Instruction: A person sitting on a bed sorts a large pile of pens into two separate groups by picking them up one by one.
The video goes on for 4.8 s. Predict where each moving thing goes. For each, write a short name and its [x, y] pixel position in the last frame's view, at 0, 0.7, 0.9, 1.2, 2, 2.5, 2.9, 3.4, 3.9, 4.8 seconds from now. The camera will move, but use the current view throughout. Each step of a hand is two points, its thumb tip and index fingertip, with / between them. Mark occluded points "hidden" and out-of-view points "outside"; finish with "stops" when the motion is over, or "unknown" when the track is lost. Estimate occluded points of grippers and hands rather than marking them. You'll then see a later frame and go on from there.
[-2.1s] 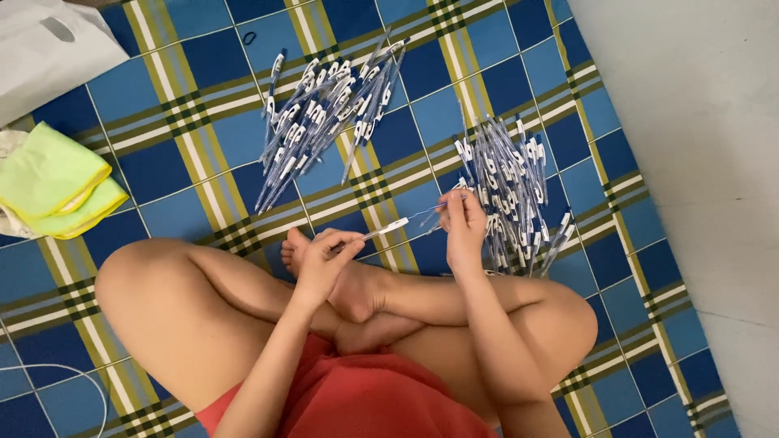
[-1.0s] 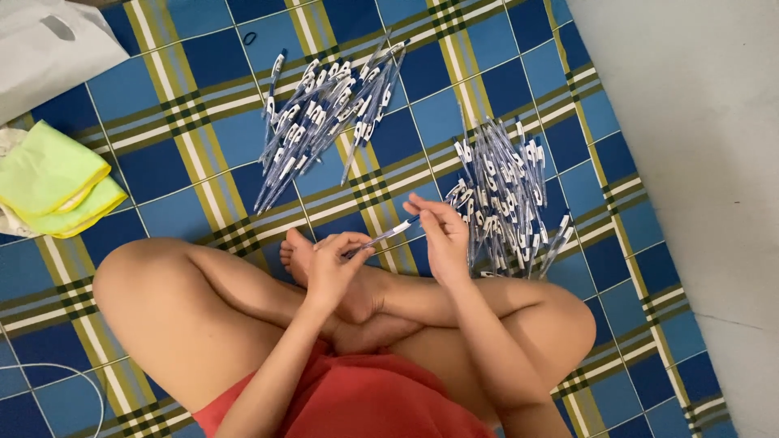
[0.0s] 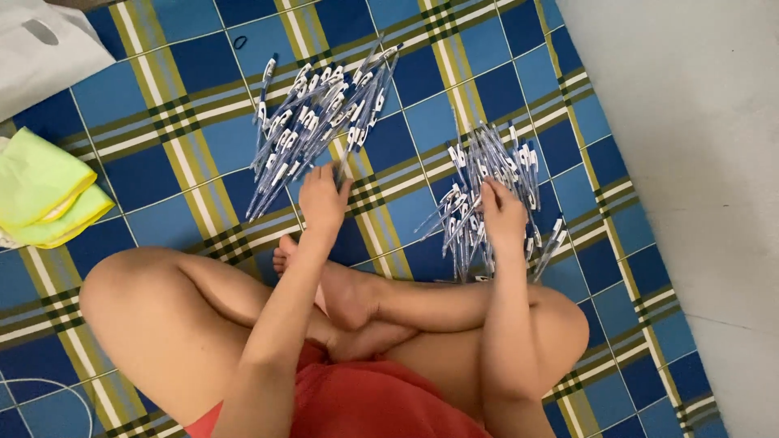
clear blue pen with white clip: [347, 155] [387, 233] [386, 237] [385, 236] [377, 226] [373, 224] [359, 221] [357, 223] [364, 228] [367, 239]
left hand: [350, 178]/[334, 167] [375, 256]/[375, 250] [381, 260]/[374, 255] [376, 251]/[373, 255] [362, 234]/[359, 229] [362, 219]/[359, 220] [342, 226]/[338, 220] [338, 226]/[350, 241] [355, 239]/[360, 239] [358, 247]/[353, 244]
right hand: [484, 184]/[485, 182] [408, 206]/[406, 210] [404, 209]/[403, 214] [413, 206]/[402, 208] [414, 205]/[395, 206] [407, 207]/[393, 210] [433, 196]/[422, 202] [432, 193]/[427, 204] [436, 194]/[428, 208] [457, 196]/[440, 208]

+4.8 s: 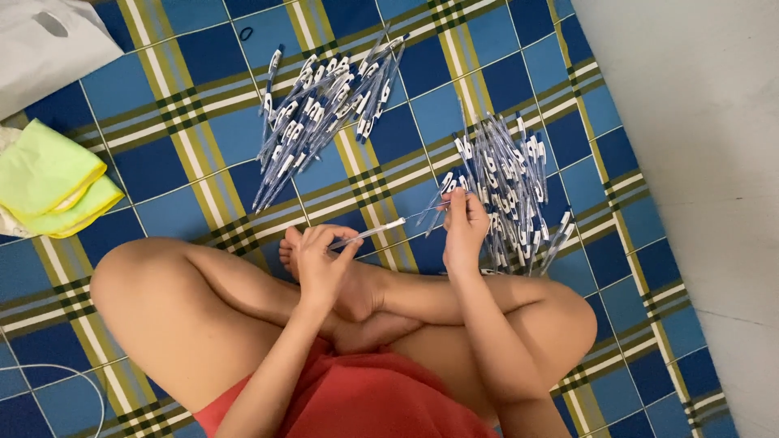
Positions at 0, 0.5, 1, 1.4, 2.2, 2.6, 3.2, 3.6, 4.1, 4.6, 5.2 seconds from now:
clear blue pen with white clip: [370, 232] [374, 237] [368, 230] [373, 235] [383, 232] [424, 209] [457, 212] hidden hidden hidden hidden
clear blue pen with white clip: hidden hidden hidden hidden [276, 182] [276, 182] [277, 180] [380, 233] [376, 237] [373, 217] [360, 199]
left hand: [361, 241]/[356, 237] [369, 245]/[362, 244] [371, 243]/[364, 235] [373, 245]/[365, 237] [378, 245]/[372, 236] [361, 209]/[357, 204] [293, 187]/[284, 179] [382, 238]/[383, 228] [374, 240]/[386, 232] [370, 217]/[373, 216] [356, 194]/[362, 198]
right hand: [461, 190]/[444, 202] [446, 192]/[425, 198] [446, 196]/[436, 184] [442, 199]/[433, 187] [415, 208]/[404, 195] [435, 193]/[426, 190] [454, 178]/[461, 167] [395, 207]/[395, 207] [421, 194]/[408, 194] [406, 199]/[385, 205] [417, 198]/[409, 200]

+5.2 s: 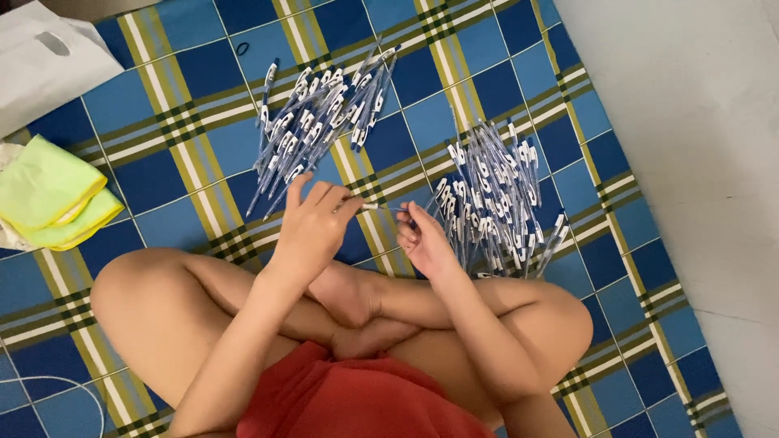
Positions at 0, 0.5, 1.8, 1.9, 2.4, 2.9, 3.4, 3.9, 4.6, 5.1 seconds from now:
clear blue pen with white clip: [353, 206] [348, 218] [352, 238] [352, 238] [362, 241] [367, 242] [371, 239] [365, 239] [427, 196] hidden
clear blue pen with white clip: [285, 189] [285, 189] [285, 189] [285, 189] [285, 189] [285, 189] [285, 189] [285, 189] [286, 182] [324, 205]
left hand: [350, 201]/[356, 205] [349, 219]/[354, 201] [354, 242]/[359, 232] [355, 242]/[360, 232] [366, 247]/[371, 237] [373, 249]/[376, 237] [370, 249]/[374, 237] [360, 247]/[366, 237] [301, 197]/[297, 188] [327, 214]/[326, 203]
right hand: [411, 204]/[404, 206] [428, 192]/[421, 204] [422, 203]/[415, 215] [421, 203]/[414, 215] [419, 208]/[404, 203] [418, 209]/[404, 208] [402, 215]/[387, 212] [398, 230]/[387, 234] [449, 192]/[446, 201] [432, 196]/[439, 185]

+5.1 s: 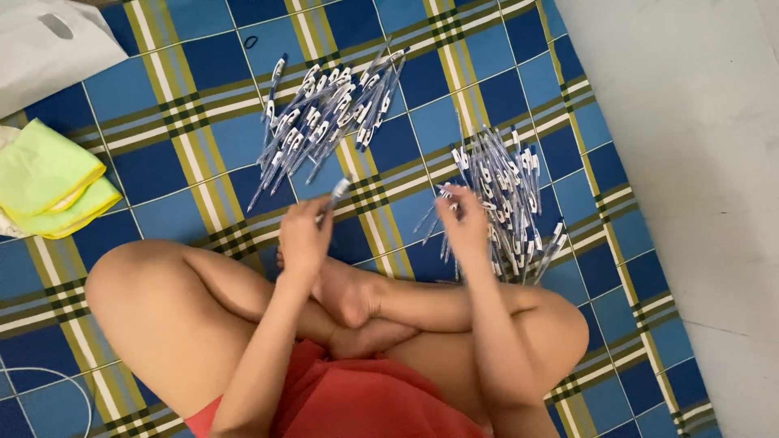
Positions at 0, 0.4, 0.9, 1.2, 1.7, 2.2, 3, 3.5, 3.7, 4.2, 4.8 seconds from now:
clear blue pen with white clip: [329, 206] [371, 237] [367, 245] [364, 227] [360, 211] [347, 214] [359, 237] [358, 241] [357, 240] [362, 249] [381, 246]
left hand: [330, 215]/[330, 204] [368, 248]/[371, 237] [362, 250]/[370, 243] [358, 227]/[364, 227] [354, 209]/[356, 211] [332, 213]/[344, 210] [356, 245]/[360, 236] [355, 243]/[359, 237] [356, 245]/[358, 238] [363, 255]/[368, 247] [375, 260]/[378, 251]
right hand: [437, 201]/[444, 190] [396, 215]/[395, 219] [432, 205]/[425, 206] [413, 222]/[408, 219] [410, 217]/[406, 211] [416, 210]/[410, 209] [415, 208]/[406, 200] [432, 204]/[423, 196] [425, 206]/[417, 197] [422, 213]/[412, 195] [412, 219]/[397, 201]

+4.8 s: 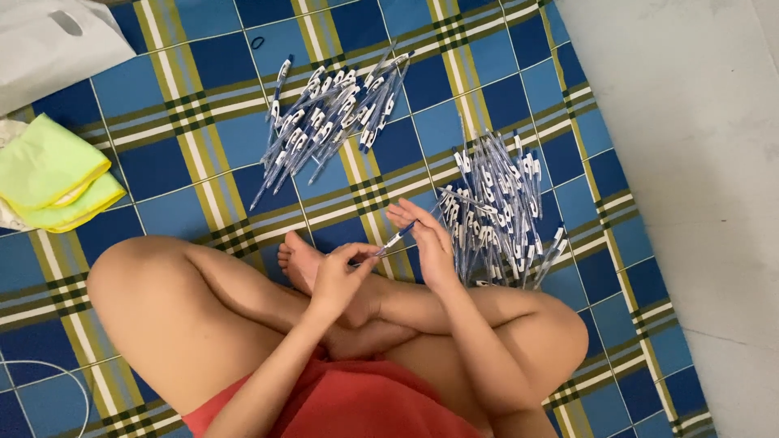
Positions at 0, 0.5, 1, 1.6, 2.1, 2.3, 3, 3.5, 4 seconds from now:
clear blue pen with white clip: [385, 246] [375, 248] [448, 206] hidden hidden hidden hidden hidden hidden
clear blue pen with white clip: [325, 159] [325, 159] [327, 155] [381, 219] [390, 231] [382, 235] [369, 215] [372, 217] [381, 226]
left hand: [377, 260]/[381, 252] [369, 253]/[373, 248] [324, 177]/[318, 166] [366, 238]/[370, 229] [368, 251]/[375, 242] [360, 249]/[371, 243] [354, 212]/[369, 212] [334, 225]/[350, 213] [356, 240]/[366, 245]
right hand: [415, 220]/[401, 201] [397, 236]/[397, 256] [481, 191]/[471, 202] [418, 202]/[413, 203] [429, 201]/[419, 201] [453, 194]/[441, 188] [407, 216]/[394, 216] [422, 212]/[429, 198] [435, 206]/[443, 186]

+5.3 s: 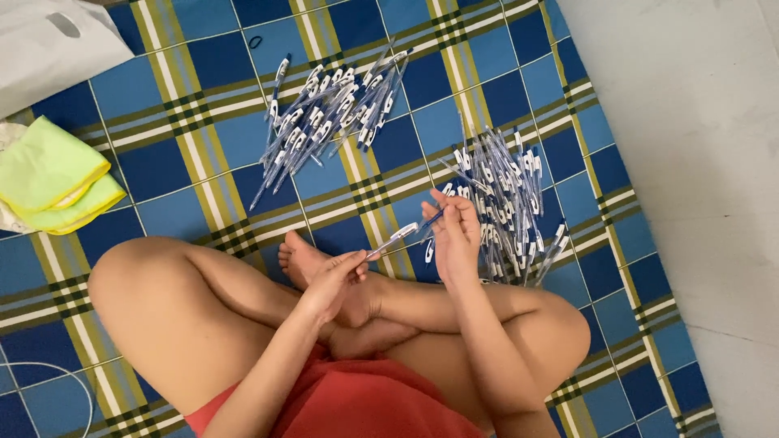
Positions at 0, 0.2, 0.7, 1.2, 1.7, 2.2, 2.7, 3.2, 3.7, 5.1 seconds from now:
clear blue pen with white clip: [388, 243] [390, 244] [394, 239] [398, 239] [418, 227] [485, 194] hidden hidden hidden hidden
clear blue pen with white clip: hidden hidden [287, 169] [287, 169] [287, 169] [290, 167] [383, 235] [373, 225] [375, 208] [362, 234]
left hand: [363, 250]/[375, 253] [365, 251]/[376, 254] [370, 247]/[379, 252] [370, 248]/[378, 254] [350, 216]/[354, 213] [292, 175]/[288, 165] [371, 250]/[378, 241] [355, 233]/[364, 226] [366, 202]/[364, 210] [353, 242]/[356, 235]
right hand: [452, 205]/[449, 203] [448, 207]/[446, 205] [451, 204]/[449, 201] [436, 210]/[437, 208] [443, 201]/[443, 187] [479, 191]/[490, 186] [412, 207]/[406, 209] [434, 206]/[423, 203] [416, 210]/[406, 211] [450, 199]/[432, 210]

